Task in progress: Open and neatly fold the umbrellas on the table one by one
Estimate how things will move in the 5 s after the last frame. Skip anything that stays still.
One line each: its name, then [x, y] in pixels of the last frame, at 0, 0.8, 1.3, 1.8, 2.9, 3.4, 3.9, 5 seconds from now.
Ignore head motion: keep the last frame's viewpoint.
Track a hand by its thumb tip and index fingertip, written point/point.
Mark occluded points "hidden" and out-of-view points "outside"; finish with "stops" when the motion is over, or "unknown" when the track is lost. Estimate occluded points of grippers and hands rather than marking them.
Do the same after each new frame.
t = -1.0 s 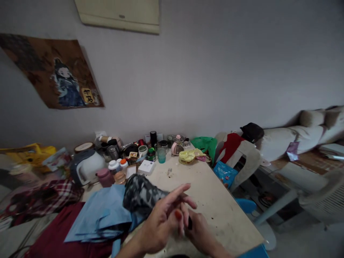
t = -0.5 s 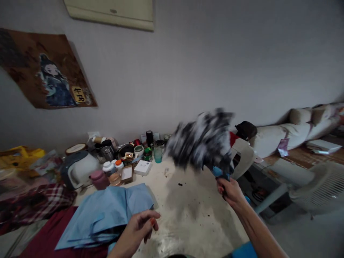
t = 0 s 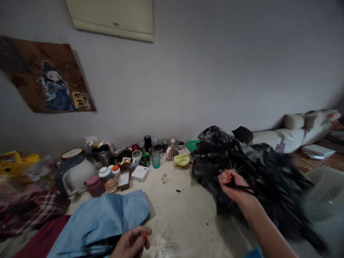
grey camouflage umbrella: [245, 172] [244, 164] [100, 199] outside outside stops
light blue umbrella: [102, 222] [102, 222] [102, 222] [102, 222] [102, 222] [102, 222] [97, 219] [180, 160]
left hand: [147, 230]/[152, 233] [168, 224]/[173, 228] [118, 238]/[119, 245] outside outside outside [112, 248]/[112, 247] [179, 205]/[176, 202]
right hand: [228, 169]/[239, 173] [213, 196]/[213, 200] outside [162, 249]/[164, 249] outside outside [162, 257]/[163, 257] unknown

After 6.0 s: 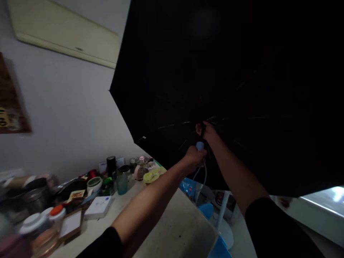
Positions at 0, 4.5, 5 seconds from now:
light blue umbrella: [215, 100] hidden [159, 198]
left hand: [206, 154]/[204, 153] [124, 220]/[129, 223] [141, 235]/[146, 225]

